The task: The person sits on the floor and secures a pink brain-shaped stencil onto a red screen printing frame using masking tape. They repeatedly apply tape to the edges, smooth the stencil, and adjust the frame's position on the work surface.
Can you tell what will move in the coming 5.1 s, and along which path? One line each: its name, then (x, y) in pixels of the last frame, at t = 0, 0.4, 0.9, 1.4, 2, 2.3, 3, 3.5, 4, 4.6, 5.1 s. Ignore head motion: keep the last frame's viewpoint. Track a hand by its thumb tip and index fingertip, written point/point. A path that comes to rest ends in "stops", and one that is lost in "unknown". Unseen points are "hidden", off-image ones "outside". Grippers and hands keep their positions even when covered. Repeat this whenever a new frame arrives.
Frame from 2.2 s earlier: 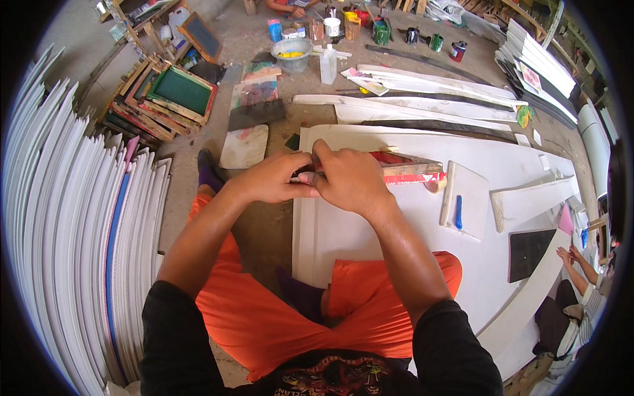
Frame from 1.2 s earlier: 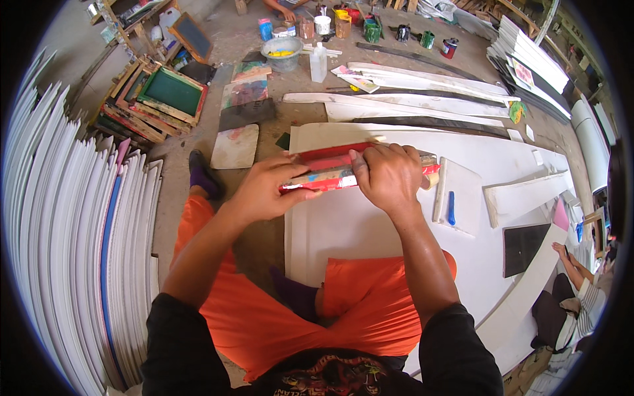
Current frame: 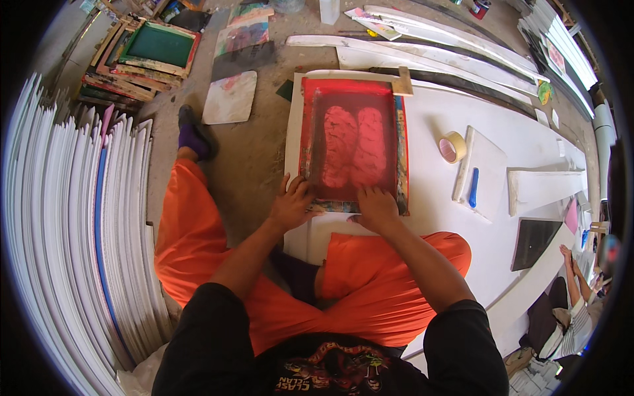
red screen printing frame: (354, 145) (368, 151) stops
roll of tape: (453, 148) (453, 148) (446, 148) (442, 147) (402, 183) (397, 200) (375, 175) (380, 186) (408, 202) (415, 214) (415, 216)
strip of clear tape: hidden hidden hidden hidden hidden hidden hidden (348, 175) (358, 187) (356, 199) (356, 201)
left hand: (320, 215)/(314, 196) (321, 214)/(318, 193) (322, 215)/(317, 189) (382, 155)/(381, 137) (389, 164)/(408, 156) (384, 179)/(385, 175) (353, 159)/(348, 166) (330, 157)/(327, 166) (318, 166)/(315, 175) (309, 183)/(307, 189) (303, 184)/(299, 190)
right hand: (354, 217)/(362, 195) (394, 179)/(405, 169) (437, 159)/(456, 156) (435, 143)/(449, 139) (400, 184)/(395, 162) (399, 197)/(383, 171) (368, 193)/(382, 165) (379, 202)/(382, 172) (403, 212)/(400, 192) (411, 229)/(413, 199) (404, 224)/(412, 209)

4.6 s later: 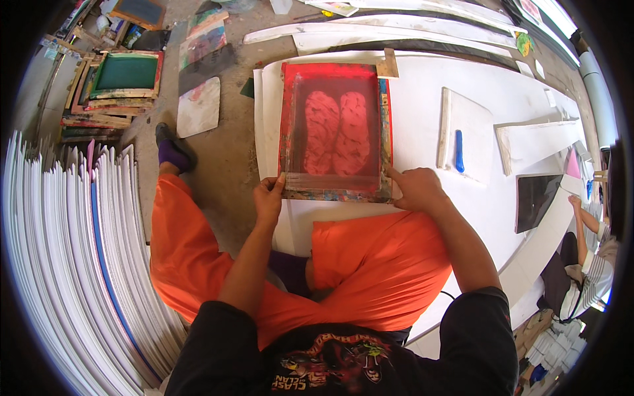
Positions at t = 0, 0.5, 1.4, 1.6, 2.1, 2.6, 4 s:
roll of tape: (397, 189) (398, 190) (400, 189) (402, 190) (406, 191) stops
blue utility knife: (459, 150) (459, 150) (459, 150) (459, 150) (459, 150) (459, 142) (385, 189)
left hand: (285, 176)/(285, 182) (279, 178)/(278, 184) (283, 181)/(279, 181) (283, 182)/(279, 181) (279, 180)/(271, 182) (307, 175)/(295, 169) (379, 185)/(374, 182)
right hand: (397, 205)/(393, 173) (389, 201)/(395, 184) (390, 190)/(399, 177) (389, 190)/(398, 177) (386, 187)/(397, 174) (451, 146)/(465, 145) (389, 202)/(393, 184)

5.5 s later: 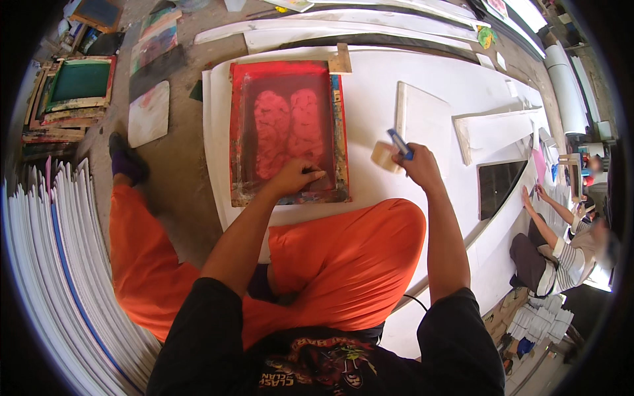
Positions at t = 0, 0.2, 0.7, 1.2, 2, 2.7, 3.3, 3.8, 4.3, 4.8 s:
roll of tape: (386, 156) (420, 133) (415, 136) stops
blue utility knife: (400, 145) (419, 139) (425, 145) stops
strip of clear tape: (285, 186) (286, 185) (283, 184) (286, 176) (272, 157) (294, 156) (293, 166) (292, 183) (295, 188) (297, 167)
left hand: (323, 173)/(321, 175) (324, 173)/(323, 173) (319, 169)/(319, 172) (314, 163)/(308, 163) (240, 173)/(236, 170) (248, 167)/(251, 160) (243, 174)/(250, 167) (249, 190)/(251, 185) (252, 204)/(256, 197) (247, 177)/(254, 170)
right hand: (394, 158)/(402, 159) (410, 146)/(421, 144) (334, 187)/(330, 177) (327, 185)/(328, 181) (326, 146)/(328, 145) (343, 148)/(345, 148) (341, 164)/(342, 162) (339, 188)/(339, 182) (342, 191)/(340, 186) (346, 158)/(347, 156)

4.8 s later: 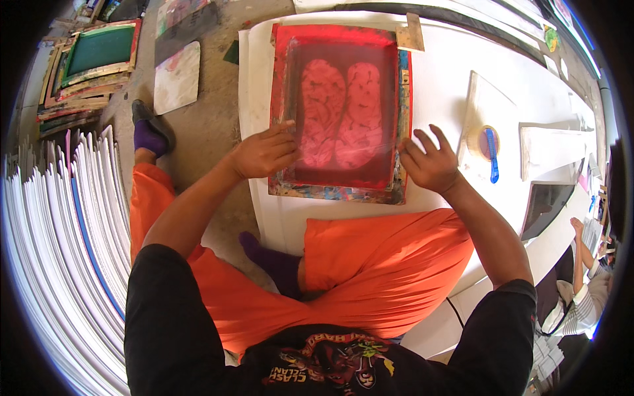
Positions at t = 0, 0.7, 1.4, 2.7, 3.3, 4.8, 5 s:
strip of clear tape: (348, 156) (336, 174) (336, 177) (334, 181) (337, 184) (337, 210) (337, 210)
left hand: (288, 159)/(296, 153) (285, 178)/(287, 175) (293, 184)/(292, 178) (297, 192)/(298, 179) (304, 204)/(307, 180) (361, 208)/(377, 192) (361, 207)/(382, 192)
right hand: (405, 154)/(407, 153) (390, 187)/(392, 184) (387, 188)/(389, 187) (392, 183)/(388, 178) (392, 185)/(386, 178) (400, 200)/(400, 191) (400, 202)/(401, 191)

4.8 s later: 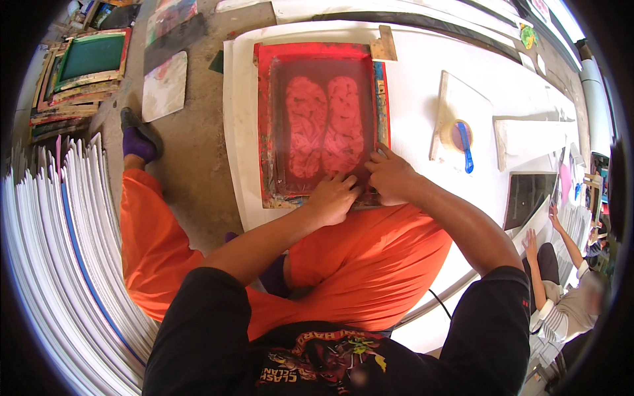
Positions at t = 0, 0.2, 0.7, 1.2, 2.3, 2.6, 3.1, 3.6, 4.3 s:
left hand: (342, 206)/(356, 190) (342, 205)/(361, 189) (342, 204)/(353, 186) (310, 213)/(300, 194) (297, 209)/(291, 193) (299, 210)/(297, 190) (298, 208)/(300, 188) (316, 204)/(320, 190) (300, 211)/(292, 189)
right hand: (379, 196)/(379, 188) (379, 198)/(380, 188) (380, 203)/(377, 186) (377, 208)/(376, 182) (342, 205)/(338, 188) (346, 222)/(343, 191) (344, 198)/(351, 185) (352, 187)/(355, 186) (339, 186)/(340, 181)

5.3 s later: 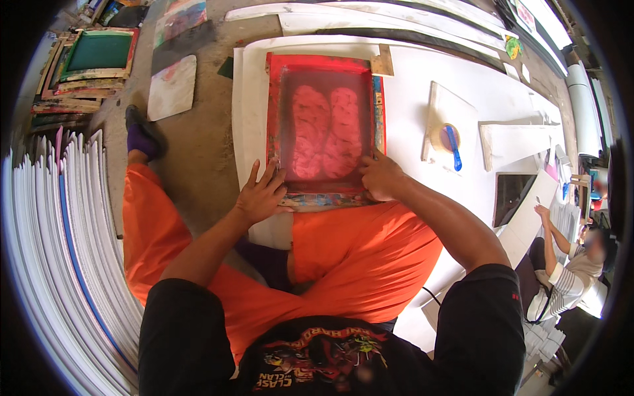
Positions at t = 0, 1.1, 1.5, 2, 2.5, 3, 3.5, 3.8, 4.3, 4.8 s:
red screen printing frame: (326, 131) (326, 131) (326, 131) (326, 131) (326, 131) (326, 131) (326, 131) (323, 129) (316, 98) (312, 104)
left hand: (286, 210)/(280, 188) (276, 204)/(271, 177) (284, 203)/(278, 179) (289, 202)/(281, 185) (287, 204)/(287, 185) (287, 205)/(286, 187) (286, 205)/(286, 188) (288, 203)/(286, 188) (268, 158)/(268, 136) (285, 180)/(290, 157)
right hand: (362, 199)/(374, 187) (282, 203)/(281, 195) (288, 200)/(289, 192) (323, 203)/(331, 186) (325, 203)/(329, 189) (354, 204)/(360, 192) (359, 200)/(361, 194) (357, 198)/(359, 192) (323, 182)/(328, 166) (334, 191)/(337, 174)

